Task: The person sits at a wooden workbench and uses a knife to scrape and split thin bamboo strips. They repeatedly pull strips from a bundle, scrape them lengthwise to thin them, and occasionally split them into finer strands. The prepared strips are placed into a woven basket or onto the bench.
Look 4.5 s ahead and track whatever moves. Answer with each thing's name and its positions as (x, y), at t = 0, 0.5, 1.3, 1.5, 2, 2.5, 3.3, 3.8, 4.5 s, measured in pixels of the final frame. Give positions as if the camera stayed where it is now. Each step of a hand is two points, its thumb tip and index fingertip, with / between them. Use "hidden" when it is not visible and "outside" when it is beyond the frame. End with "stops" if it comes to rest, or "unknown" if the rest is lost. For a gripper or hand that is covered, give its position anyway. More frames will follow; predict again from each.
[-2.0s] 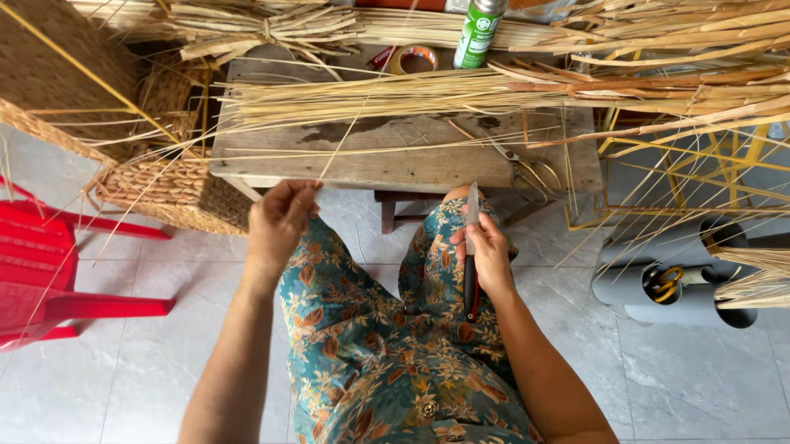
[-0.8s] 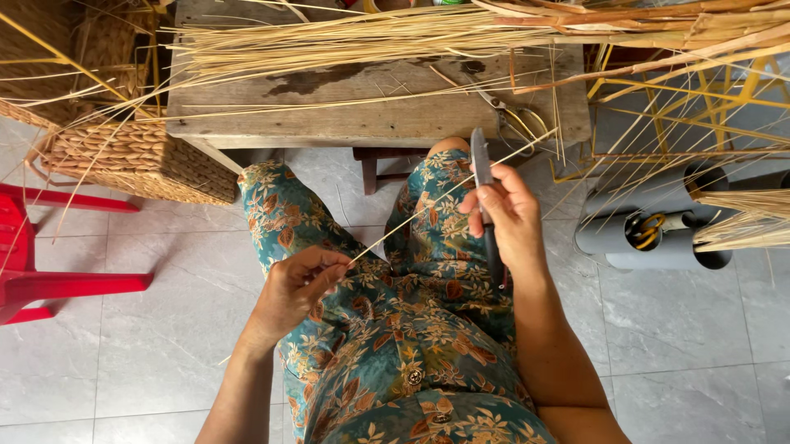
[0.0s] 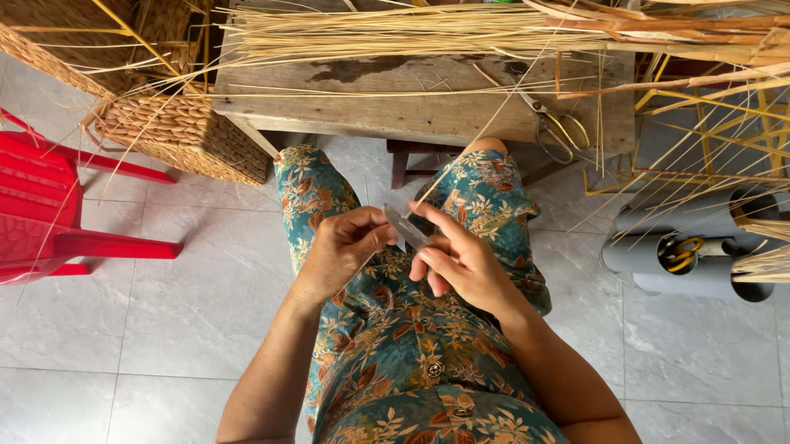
black-handled knife: (432, 255) (562, 224) (458, 244) (460, 252) (494, 229) (476, 249) (528, 235) (531, 221) (497, 247)
short thin bamboo strip: (413, 207) (403, 230) (420, 202) (412, 209) (406, 242) (399, 234) (387, 236) (402, 253) (374, 263)
left hand: (391, 232)/(398, 227) (372, 257)/(380, 252) (400, 237)/(410, 222) (398, 239)/(397, 220) (403, 248)/(406, 240) (393, 244)/(397, 230) (381, 241)/(392, 239) (392, 255)/(400, 257) (414, 260)/(411, 252)
right hand: (428, 254)/(418, 208) (577, 182)/(586, 153) (453, 224)/(443, 192) (450, 229)/(437, 207) (487, 214)/(479, 194) (466, 242)/(461, 199) (523, 218)/(522, 177) (533, 203)/(520, 188) (467, 241)/(468, 232)

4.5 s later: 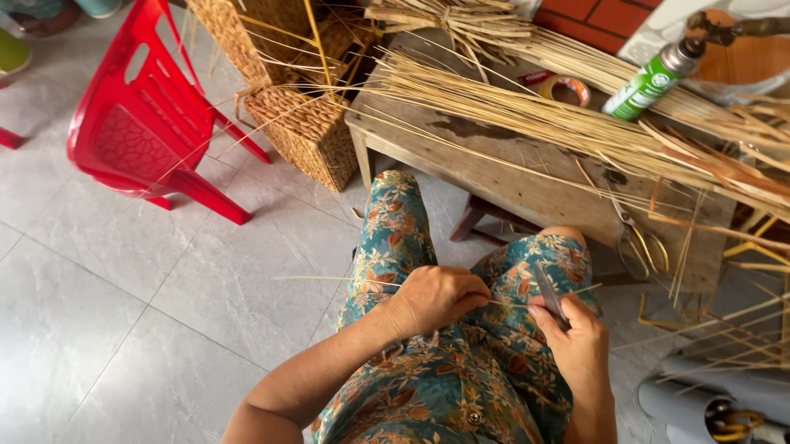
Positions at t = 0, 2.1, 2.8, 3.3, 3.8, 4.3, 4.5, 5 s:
black-handled knife: (562, 323) (569, 290) (567, 300) (569, 305) (560, 298) (497, 264) (475, 265) (527, 296)
short thin bamboo strip: (442, 294) (458, 246) (468, 222) (457, 225) (452, 217) (352, 274) (347, 285) (245, 195)
partly woven basket with yellow wire frame: (281, 31) hidden (93, 157) (200, 234) (268, 219) (276, 213) stops
right hand: (533, 307)/(537, 299) (551, 284)/(548, 284) (553, 280)/(550, 279) (554, 281)/(552, 280) (546, 278)/(545, 275) (476, 260)/(478, 257) (449, 259)/(452, 252) (512, 274)/(508, 264)

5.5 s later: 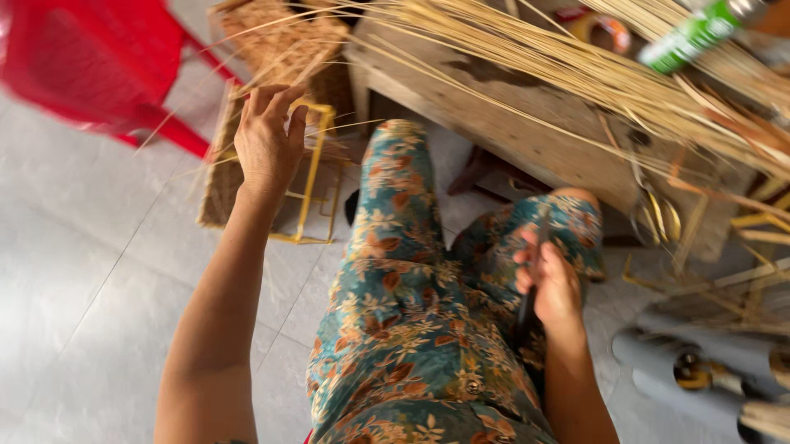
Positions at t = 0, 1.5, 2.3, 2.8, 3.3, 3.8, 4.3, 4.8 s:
black-handled knife: (533, 281) (528, 275) (531, 288) (516, 291) (635, 318) (662, 343) (581, 310) (696, 353)
long thin bamboo strip: hidden hidden (461, 249) (516, 266) (500, 287) (446, 240) (520, 278) (472, 258)
left hand: (302, 112)/(299, 95) outside (403, 270)/(410, 264) (471, 281)/(477, 274) (440, 294)/(449, 289) (414, 264)/(423, 258) (463, 281)/(471, 275) (415, 270)/(422, 265)
right hand: (547, 248)/(526, 238) (530, 251)/(507, 239) (531, 272)/(528, 232) (514, 280)/(506, 261) (647, 293)/(640, 275) (670, 308)/(676, 282) (582, 289)/(571, 282) (717, 327)/(717, 308)

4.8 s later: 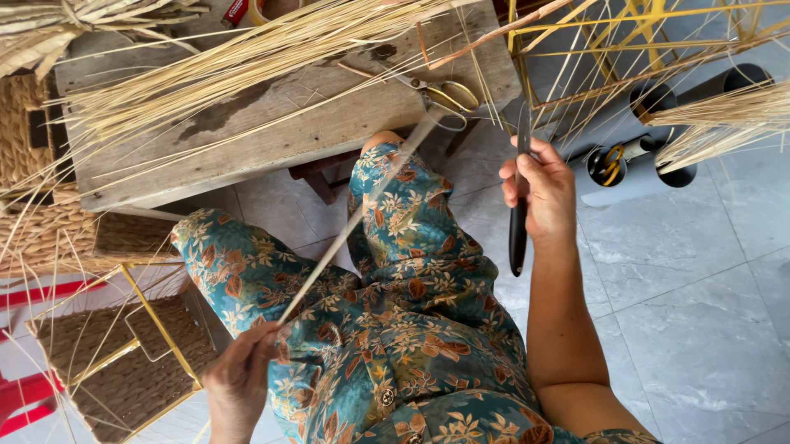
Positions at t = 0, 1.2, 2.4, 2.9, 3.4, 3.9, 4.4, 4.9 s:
black-handled knife: (520, 187) (513, 194) (525, 190) (408, 269) (516, 194) (408, 249) (488, 204) (393, 287)
long thin bamboo strip: (315, 274) (323, 280) (294, 290) (353, 266) (326, 286) (339, 286) (267, 299) (153, 318)
left hand: (273, 332)/(276, 322) (294, 325)/(297, 311) (266, 349)/(272, 333) (318, 321)/(323, 308) (299, 339)/(303, 326) (323, 317)/(329, 310) (72, 387)/(78, 372) (159, 339)/(160, 336)
right hand: (513, 156)/(505, 140) (506, 164)/(499, 143) (510, 158)/(503, 136) (385, 251)/(369, 241) (505, 164)/(497, 140) (400, 240)/(382, 223) (481, 173)/(469, 156) (382, 275)/(349, 245)

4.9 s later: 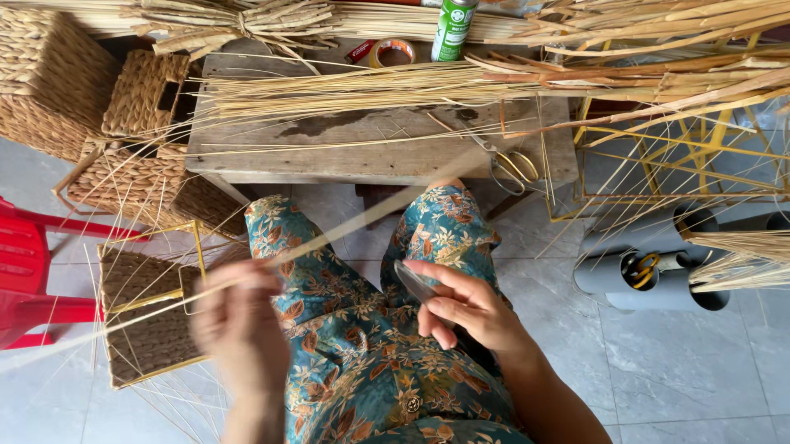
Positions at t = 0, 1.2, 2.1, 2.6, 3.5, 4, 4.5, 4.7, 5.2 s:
black-handled knife: (442, 314) (458, 281) (434, 302) (532, 256) (505, 203) (483, 244) (455, 296) (442, 320) (511, 273)
long thin bamboo strip: (253, 269) (412, 265) (400, 283) (367, 304) (389, 288) (353, 332) (376, 287) (412, 306) (409, 298)
left hand: (251, 288)/(252, 286) (358, 307)/(365, 298) (355, 317)/(362, 310) (316, 338)/(323, 327) (360, 318)/(363, 309) (352, 341)/(353, 329) (362, 314)/(368, 309) (392, 325)/(398, 320) (350, 342)/(359, 333)
right hand: (435, 301)/(414, 266) (450, 261)/(440, 240) (424, 292)/(412, 265) (531, 230)/(530, 213) (484, 210)/(482, 183) unknown

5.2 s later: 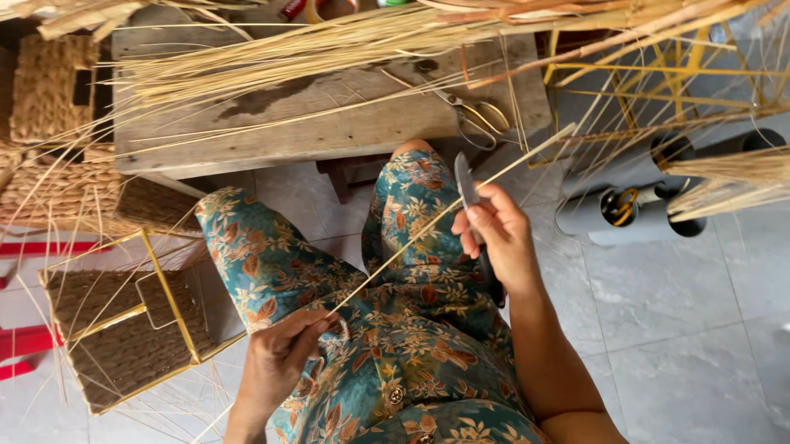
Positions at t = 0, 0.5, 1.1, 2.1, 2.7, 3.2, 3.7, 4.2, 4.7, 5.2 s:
black-handled knife: (479, 232) (534, 231) (421, 262) (443, 279) (420, 304) (416, 294) (510, 244) (519, 259) (439, 249) (434, 240)
long thin bamboo strip: (377, 274) (314, 266) (377, 259) (349, 267) (369, 263) (338, 284) (324, 277) (283, 192) (306, 116) (304, 130)
left hand: (322, 328)/(331, 317) (268, 332)/(272, 315) (327, 311)/(334, 302) (289, 318)/(297, 305) (342, 281)/(344, 264) (339, 294)/(337, 270) (313, 284)/(311, 272) (278, 199)/(284, 185) (317, 112)/(321, 108) (315, 85)/(312, 82)
right hand: (473, 211)/(466, 193) (528, 200)/(529, 168) (413, 251)/(398, 235) (442, 259)/(429, 219) (411, 297)/(393, 269) (404, 292)/(384, 251) (515, 223)/(517, 182) (518, 223)/(527, 191) (432, 218)/(424, 201) (428, 217)/(420, 207)

